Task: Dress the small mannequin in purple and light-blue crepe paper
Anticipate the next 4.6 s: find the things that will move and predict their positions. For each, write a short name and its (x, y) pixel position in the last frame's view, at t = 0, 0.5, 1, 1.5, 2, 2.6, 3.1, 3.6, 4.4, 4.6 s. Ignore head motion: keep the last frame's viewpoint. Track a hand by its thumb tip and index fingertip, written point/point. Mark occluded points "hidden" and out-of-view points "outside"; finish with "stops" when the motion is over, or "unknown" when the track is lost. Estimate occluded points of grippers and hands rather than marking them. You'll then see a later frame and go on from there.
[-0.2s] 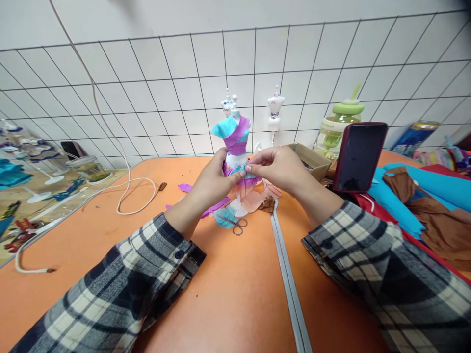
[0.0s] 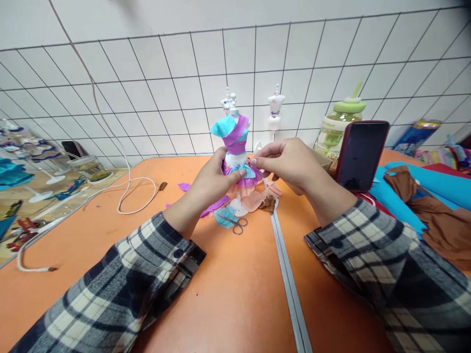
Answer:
roll of white double-sided tape: hidden hidden hidden hidden (187, 204) (166, 201) (172, 210) (216, 246) (222, 244) (220, 246)
left hand: (248, 171)/(242, 155) (249, 173)/(245, 155) (249, 165)/(243, 147) (224, 155)/(209, 136) (187, 215)/(183, 214) (160, 189)/(175, 191) (191, 222)/(197, 213) (224, 253)/(239, 234) (220, 241)/(216, 252) (222, 238)/(216, 250)
right hand: (247, 163)/(252, 164) (246, 163)/(252, 162) (250, 162)/(256, 152) (256, 213)/(248, 210) (271, 221)/(262, 219) (269, 229)/(260, 228) (264, 217)/(259, 214) (236, 237)/(230, 214) (245, 234)/(239, 235) (241, 242)/(236, 242)

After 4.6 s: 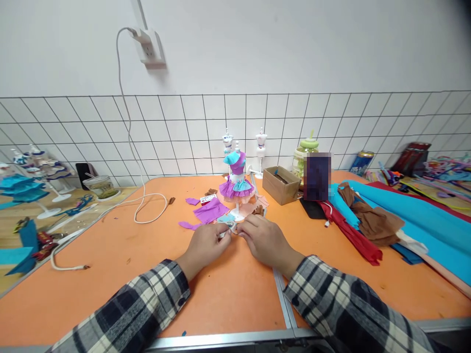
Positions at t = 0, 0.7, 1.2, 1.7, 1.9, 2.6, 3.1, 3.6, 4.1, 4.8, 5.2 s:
roll of white double-sided tape: (229, 230) (190, 204) (197, 207) (196, 213) stops
short strip of double-sided tape: hidden (216, 263) (245, 210) (245, 210) (244, 211) (242, 215) (241, 215) (247, 226) (245, 226) (243, 216) (242, 218)
left hand: (227, 232)/(223, 242) (189, 205)/(196, 211) (201, 220)/(210, 214) (200, 216)/(202, 214) (212, 214)/(214, 213) (242, 214)/(241, 214) (237, 212)/(237, 213) (249, 228)/(250, 226) (243, 227)/(247, 209) (241, 216)/(240, 221) (243, 220)/(246, 219)
right hand: (241, 231)/(238, 233) (232, 253)/(225, 259) (252, 216)/(248, 215) (250, 215)/(248, 216) (248, 218)/(245, 210) (249, 218)/(244, 217) (248, 221)/(241, 218) (253, 218)/(249, 215) (246, 222)/(247, 222) (254, 219)/(251, 218) (251, 227)/(241, 220)

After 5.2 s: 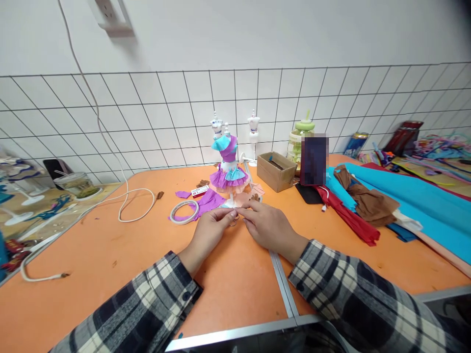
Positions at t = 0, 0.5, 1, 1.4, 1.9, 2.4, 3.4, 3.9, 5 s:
short strip of double-sided tape: (236, 210) (239, 214) (243, 216) (246, 214) (239, 216) (238, 217) (240, 215) (238, 215) (235, 215)
left hand: (238, 213)/(241, 211) (240, 216)/(242, 217) (243, 220)/(245, 219) (244, 220)/(246, 223) (239, 215)/(241, 221) (239, 218)/(241, 222) (240, 216)/(243, 219) (238, 218)/(241, 221) (238, 216)/(241, 217)
right hand: (247, 219)/(235, 212) (245, 215)/(236, 213) (246, 213)/(245, 214) (247, 209)/(242, 212) (242, 216)/(236, 217) (242, 217)/(235, 218) (243, 215)/(235, 215) stops

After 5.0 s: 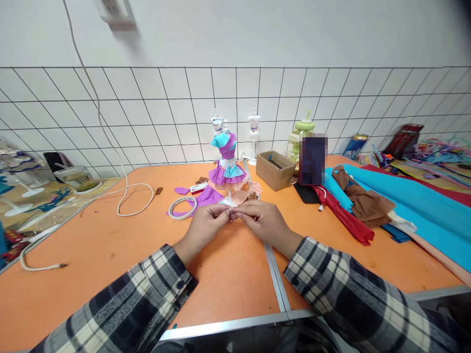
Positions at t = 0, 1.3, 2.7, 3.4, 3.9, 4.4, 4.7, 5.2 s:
left hand: (235, 212)/(238, 214) (236, 210)/(239, 210) (238, 212)/(238, 200) (239, 219)/(237, 223) (238, 220)/(236, 225) (238, 219)/(236, 224) (238, 217)/(239, 220) (235, 215)/(238, 218)
right hand: (241, 214)/(230, 211) (245, 212)/(232, 207) (242, 207)/(238, 207) (240, 211)/(238, 211) (246, 206)/(247, 209) (240, 215)/(237, 217) (241, 213)/(240, 214) (245, 206)/(238, 208)

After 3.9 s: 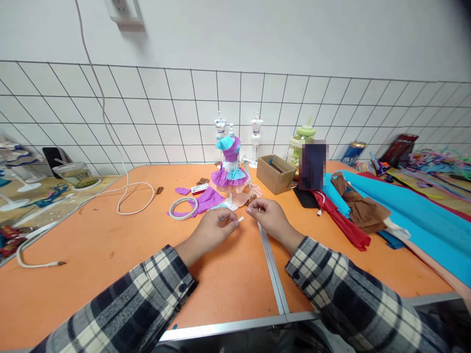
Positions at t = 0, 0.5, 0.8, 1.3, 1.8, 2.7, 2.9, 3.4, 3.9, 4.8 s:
left hand: (240, 223)/(238, 227) (240, 222)/(238, 227) (240, 220)/(240, 223) (237, 218)/(240, 221) (233, 215)/(238, 218) (237, 223)/(242, 226) (239, 224)/(244, 227) (240, 223)/(247, 223) (240, 223)/(245, 216) (239, 217)/(237, 213)
right hand: (248, 210)/(249, 212) (242, 218)/(239, 220) (243, 216)/(242, 217) (247, 210)/(240, 211) (240, 220)/(229, 213) (244, 219)/(239, 217) (244, 220)/(239, 219) (251, 216)/(242, 217) (246, 215)/(242, 215) (241, 216)/(237, 217)

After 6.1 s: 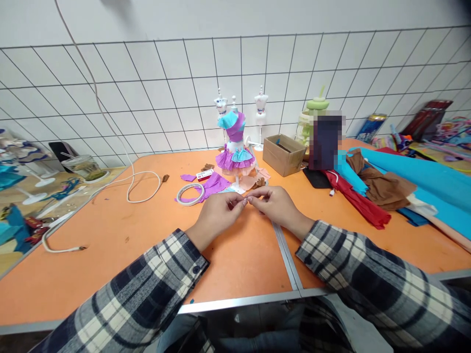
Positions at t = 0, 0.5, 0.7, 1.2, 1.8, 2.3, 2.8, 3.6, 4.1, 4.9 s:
short strip of double-sided tape: (247, 200) (248, 198) (245, 197) (247, 195) (245, 185) (242, 192) (240, 191) (245, 193) (246, 196) (248, 199)
left hand: (246, 202)/(247, 207) (249, 200)/(245, 200) (244, 200)/(241, 209) (241, 197)/(238, 206) (238, 193)/(236, 204) (230, 188)/(225, 200) (224, 197)/(231, 191) (246, 197)/(229, 170) (245, 196)/(228, 171) (244, 203)/(239, 172)
right hand: (249, 199)/(245, 200) (248, 199)/(245, 201) (248, 199)/(246, 200) (252, 194)/(252, 196) (262, 182)/(256, 180) (255, 193)/(253, 195) (253, 191)/(250, 192) (248, 195)/(246, 196) (247, 197)/(246, 197) (253, 197)/(249, 200)

